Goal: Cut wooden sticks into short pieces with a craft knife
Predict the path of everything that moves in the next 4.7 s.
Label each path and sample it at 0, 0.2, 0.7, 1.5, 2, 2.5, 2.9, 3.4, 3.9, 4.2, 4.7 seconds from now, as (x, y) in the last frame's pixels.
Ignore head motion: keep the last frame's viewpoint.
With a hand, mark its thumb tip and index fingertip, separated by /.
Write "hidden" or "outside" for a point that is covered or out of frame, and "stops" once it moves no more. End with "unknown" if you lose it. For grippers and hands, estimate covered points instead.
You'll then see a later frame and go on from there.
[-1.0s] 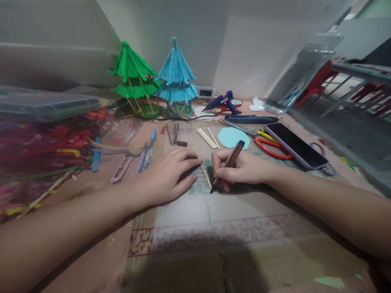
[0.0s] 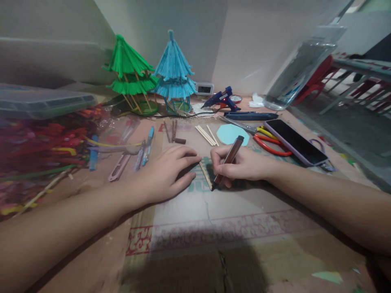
brown marker pen: (228, 162) (227, 161) (229, 159) (227, 149) (227, 154) (229, 153) (227, 154) (228, 158) (228, 159) (228, 159) (232, 150)
right hand: (214, 177)/(221, 172) (214, 174)/(221, 169) (213, 171)/(221, 167) (212, 157)/(217, 159) (212, 163)/(219, 163) (214, 162)/(220, 161) (212, 164)/(218, 162) (213, 170)/(221, 167) (215, 172)/(222, 169) (214, 171)/(222, 168) (211, 160)/(220, 162)

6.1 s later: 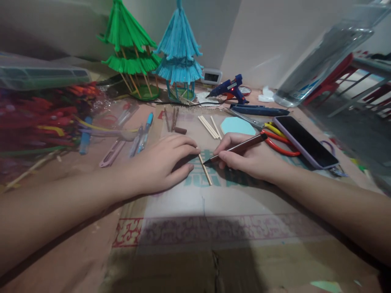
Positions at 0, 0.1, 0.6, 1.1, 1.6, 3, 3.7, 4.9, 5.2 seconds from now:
brown marker pen: (235, 150) (236, 152) (237, 151) (236, 151) (238, 157) (237, 155) (239, 160) (237, 155) (238, 157)
right hand: (215, 157)/(218, 158) (214, 161)/(219, 161) (217, 160)/(222, 161) (216, 158)/(220, 160) (219, 168)/(224, 167) (217, 163)/(222, 164) (218, 172)/(223, 170) (217, 162)/(221, 164) (218, 165)/(223, 166)

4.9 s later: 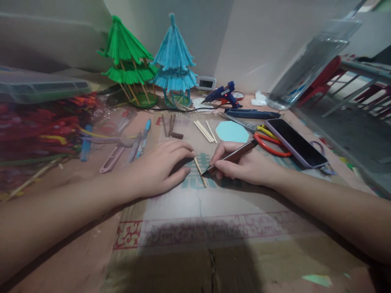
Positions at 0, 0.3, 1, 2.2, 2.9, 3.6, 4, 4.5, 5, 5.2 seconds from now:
brown marker pen: (230, 158) (230, 160) (229, 159) (228, 160) (229, 164) (229, 168) (228, 168) (229, 168) (229, 163) (227, 163)
right hand: (211, 165)/(215, 167) (212, 168)/(217, 168) (209, 168)/(216, 169) (209, 170)/(215, 167) (209, 174)/(216, 172) (210, 178)/(215, 176) (210, 178)/(216, 178) (210, 179)/(215, 177) (209, 173)/(214, 170) (210, 172)/(212, 169)

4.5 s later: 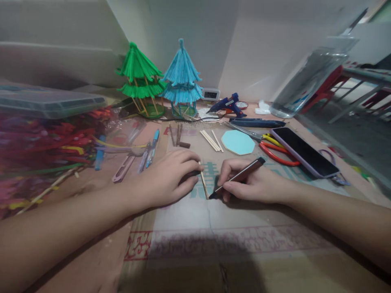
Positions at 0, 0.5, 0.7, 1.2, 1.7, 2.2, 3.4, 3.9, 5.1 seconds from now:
right hand: (218, 189)/(224, 187) (218, 183)/(222, 180) (218, 181)/(221, 179) (217, 180)/(221, 178) (218, 181)/(222, 179) (218, 187)/(222, 185) (219, 187)/(223, 186) (218, 184)/(222, 183) (217, 187)/(220, 186)

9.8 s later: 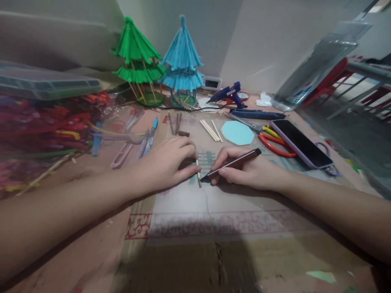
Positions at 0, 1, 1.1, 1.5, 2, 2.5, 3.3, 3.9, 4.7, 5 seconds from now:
brown marker pen: (231, 165) (230, 164) (230, 166) (239, 150) (275, 132) (242, 152) (238, 149) (238, 152) (237, 153) (237, 148)
short wooden stick: (198, 171) (198, 172) (198, 172) (200, 171) (202, 168) (211, 165) stops
left hand: (199, 167)/(193, 162) (199, 167)/(193, 162) (198, 167)/(193, 162) (201, 177)/(199, 159) (205, 186)/(205, 152) (213, 183)/(215, 145) stops
right hand: (215, 176)/(216, 173) (214, 172)/(216, 170) (214, 174)/(216, 173) (222, 153)/(223, 155) (247, 135)/(245, 138) (222, 157)/(230, 158) (218, 153)/(226, 155) (218, 158)/(227, 158) (218, 159)/(226, 160) (218, 153)/(225, 154)

